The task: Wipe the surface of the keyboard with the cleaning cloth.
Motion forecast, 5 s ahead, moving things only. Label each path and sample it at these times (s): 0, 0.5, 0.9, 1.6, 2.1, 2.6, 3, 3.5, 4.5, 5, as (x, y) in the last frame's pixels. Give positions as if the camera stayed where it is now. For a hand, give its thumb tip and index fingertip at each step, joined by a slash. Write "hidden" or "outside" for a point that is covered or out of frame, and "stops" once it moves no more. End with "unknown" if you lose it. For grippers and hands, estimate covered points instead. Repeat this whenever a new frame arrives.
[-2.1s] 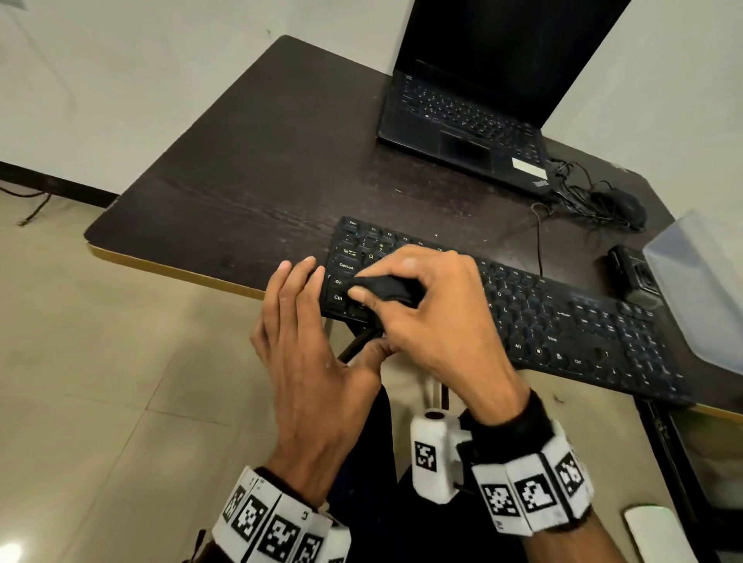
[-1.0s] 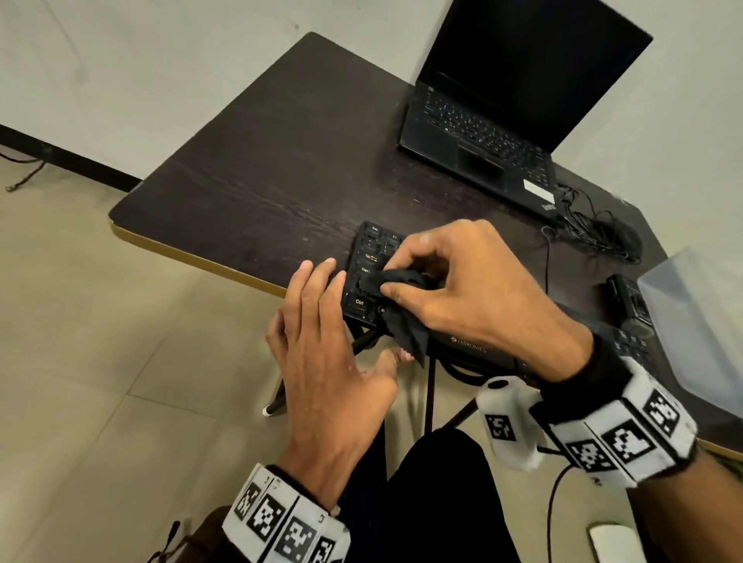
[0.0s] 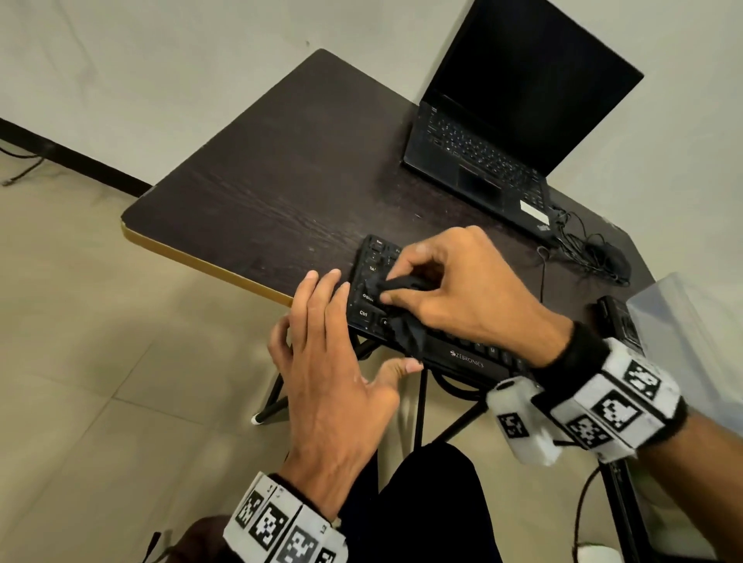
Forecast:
black cleaning cloth: (404, 311) (396, 305) (472, 330) (509, 354) (489, 354) (550, 385) (380, 335) (524, 362) (397, 309) (370, 297)
black wired keyboard: (493, 331) (493, 330) (495, 329) (507, 343) (504, 338) (504, 339) (510, 340) (510, 339) (501, 340) (501, 338)
left hand: (420, 363)/(344, 288) (422, 357)/(348, 280) (413, 363)/(350, 283) (414, 359)/(348, 284) (413, 350)/(342, 286) (411, 355)/(342, 282) (362, 341)/(341, 283) (411, 360)/(345, 284) (425, 361)/(344, 279) (433, 362)/(351, 278)
right hand: (385, 297)/(391, 296) (380, 289)/(391, 293) (457, 320)/(467, 325) (514, 354)/(514, 353) (468, 340)/(471, 343) (537, 377)/(543, 375) (362, 321)/(365, 322) (506, 347)/(506, 346) (396, 292)/(403, 294) (369, 270)/(380, 273)

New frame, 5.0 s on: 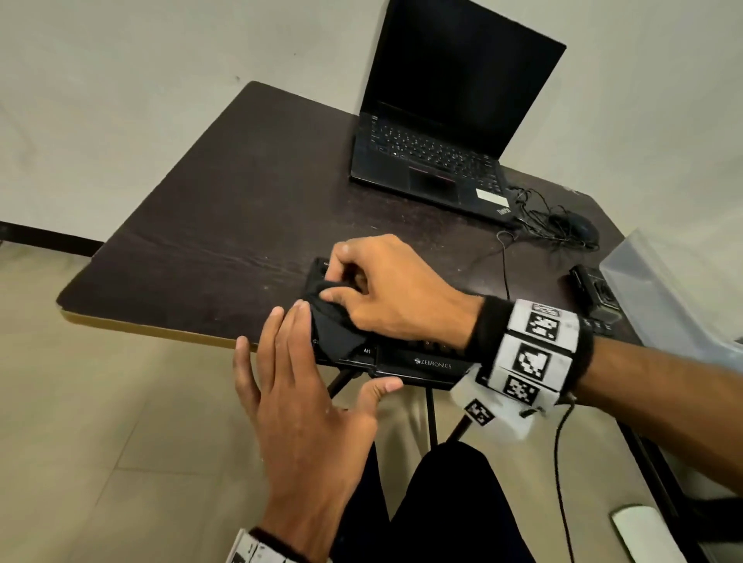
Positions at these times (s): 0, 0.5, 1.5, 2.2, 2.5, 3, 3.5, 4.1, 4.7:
black cleaning cloth: (333, 323) (323, 319) (383, 316) (381, 304) (353, 296) (331, 289) (453, 313) (404, 291) (358, 289)
right hand: (327, 296)/(337, 297) (306, 292)/(317, 289) (376, 288)/(390, 287) (369, 277)/(382, 277) (336, 268)/(349, 264) (316, 263)/(330, 260) (463, 300)/(470, 297) (398, 270)/(406, 276) (362, 270)/(372, 279)

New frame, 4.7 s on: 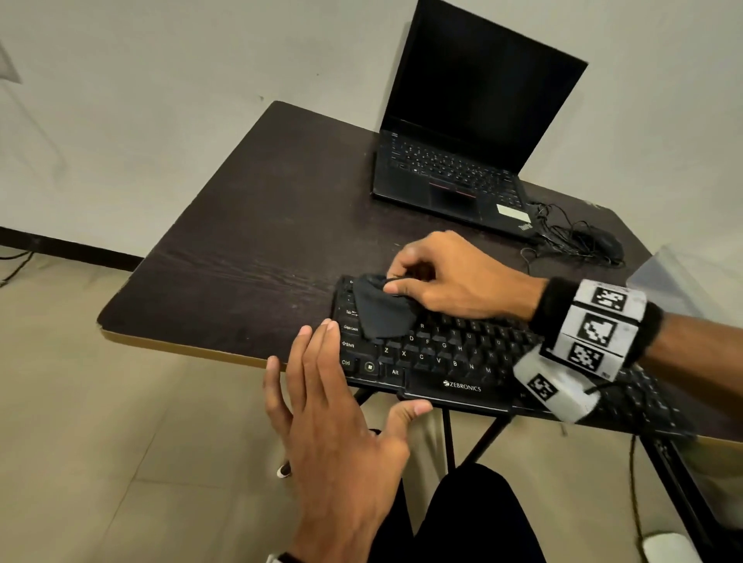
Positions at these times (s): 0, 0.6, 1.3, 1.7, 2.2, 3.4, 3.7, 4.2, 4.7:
black cleaning cloth: (384, 308) (329, 296) (450, 310) (354, 290) (457, 311) (469, 320) (450, 305) (495, 320) (389, 301)
right hand: (389, 289)/(398, 298) (325, 270)/(333, 277) (447, 295)/(453, 300) (364, 276)/(359, 276) (459, 299)/(457, 301) (477, 310)/(486, 315) (434, 310)/(449, 308) (475, 323)/(491, 325) (367, 310)/(382, 309)

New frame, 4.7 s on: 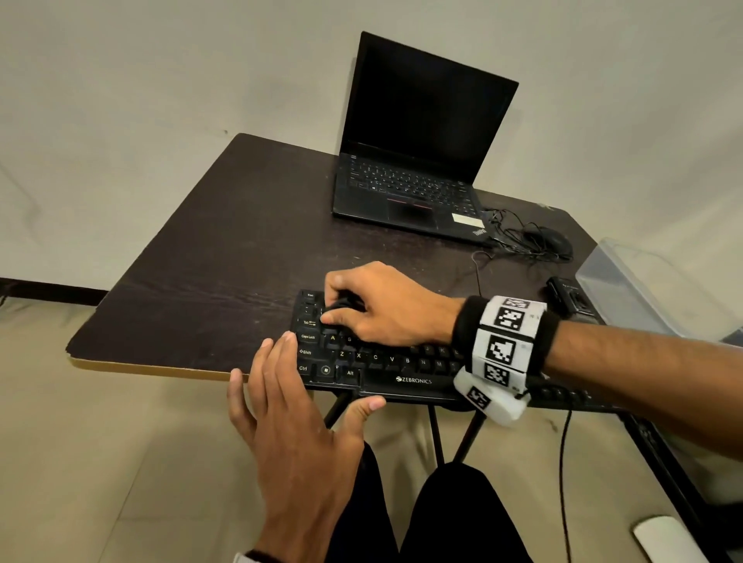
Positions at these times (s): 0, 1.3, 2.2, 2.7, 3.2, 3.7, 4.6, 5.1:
black cleaning cloth: (345, 309) (349, 347) (435, 370) (343, 371) (381, 386) (492, 383) (473, 383) (482, 390)
black wired keyboard: (453, 352) (456, 352) (457, 354) (454, 355) (456, 354) (456, 353) (436, 350) (433, 349)
left hand: (383, 396)/(297, 345) (378, 392)/(293, 345) (377, 392)/(289, 343) (340, 389)/(287, 341) (353, 397)/(285, 345) (373, 393)/(283, 344) (413, 394)/(385, 381) (413, 394)/(383, 383)
right hand: (325, 319)/(338, 317) (330, 344)/(349, 347) (414, 369)/(429, 375) (318, 360)/(326, 369) (349, 372)/(361, 387) (464, 366)/(477, 381) (448, 373)/(448, 366) (461, 379)/(464, 380)

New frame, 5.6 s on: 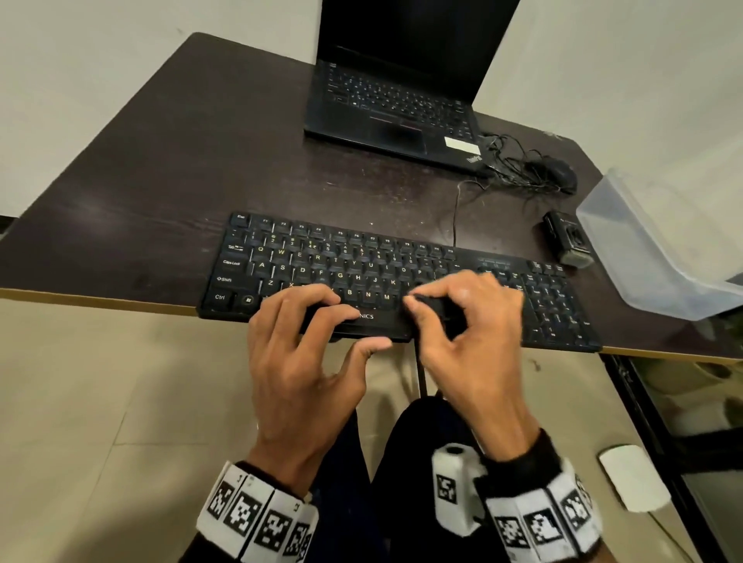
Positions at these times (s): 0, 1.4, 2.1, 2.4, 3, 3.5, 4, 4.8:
black cleaning cloth: (437, 313) (396, 286) (433, 278) (446, 276) (494, 280) (420, 268) (377, 261) (436, 250)
black wired keyboard: (401, 283) (402, 283) (401, 282) (403, 283) (399, 283) (373, 279) (365, 279) (359, 276)
left hand: (376, 329)/(347, 321) (372, 335)/(348, 323) (374, 333)/(348, 324) (377, 330)/(347, 323) (369, 331)/(352, 320) (338, 332)/(322, 317) (370, 333)/(353, 326) (368, 336)/(351, 327)
right hand: (414, 301)/(415, 303) (375, 271)/(375, 269) (402, 276)/(421, 278) (423, 274)/(438, 279) (472, 277)/(485, 277) (405, 271)/(410, 265) (359, 267)/(359, 261) (417, 252)/(422, 252)

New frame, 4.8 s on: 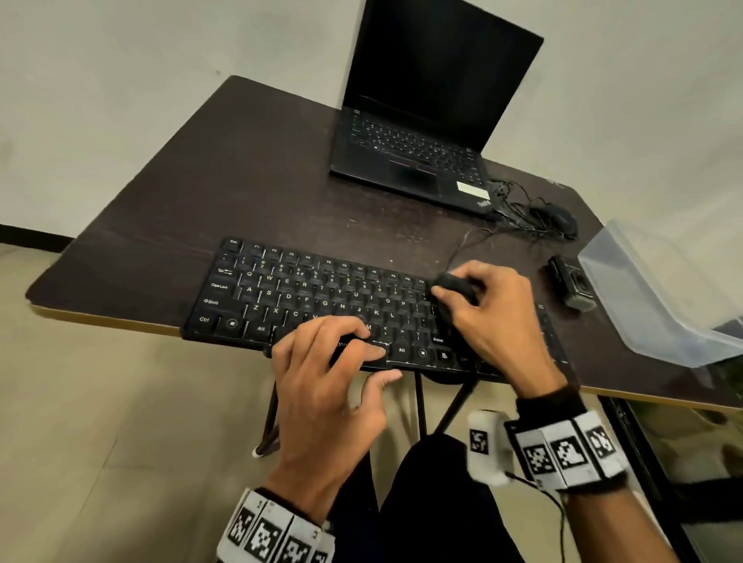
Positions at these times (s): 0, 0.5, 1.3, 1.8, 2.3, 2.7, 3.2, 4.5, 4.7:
black cleaning cloth: (454, 290) (442, 292) (475, 287) (479, 317) (481, 342) (441, 360) (499, 377) (492, 328) (453, 330)
black wired keyboard: (383, 312) (379, 310) (379, 311) (368, 310) (366, 310) (364, 311) (359, 311) (326, 303) (327, 303)
left hand: (389, 370)/(375, 361) (388, 372)/(376, 361) (378, 369)/(375, 359) (369, 363)/(366, 357) (367, 362)/(361, 356) (359, 362)/(355, 355) (408, 373)/(399, 349) (380, 363)/(378, 355) (382, 363)/(380, 355)
right hand: (435, 291)/(441, 292) (427, 295)/(426, 292) (462, 288)/(463, 286) (465, 322)/(469, 319) (464, 344)/(468, 343) (434, 360)/(430, 353) (487, 375)/(483, 358) (471, 328)/(477, 331) (434, 332)/(435, 332)

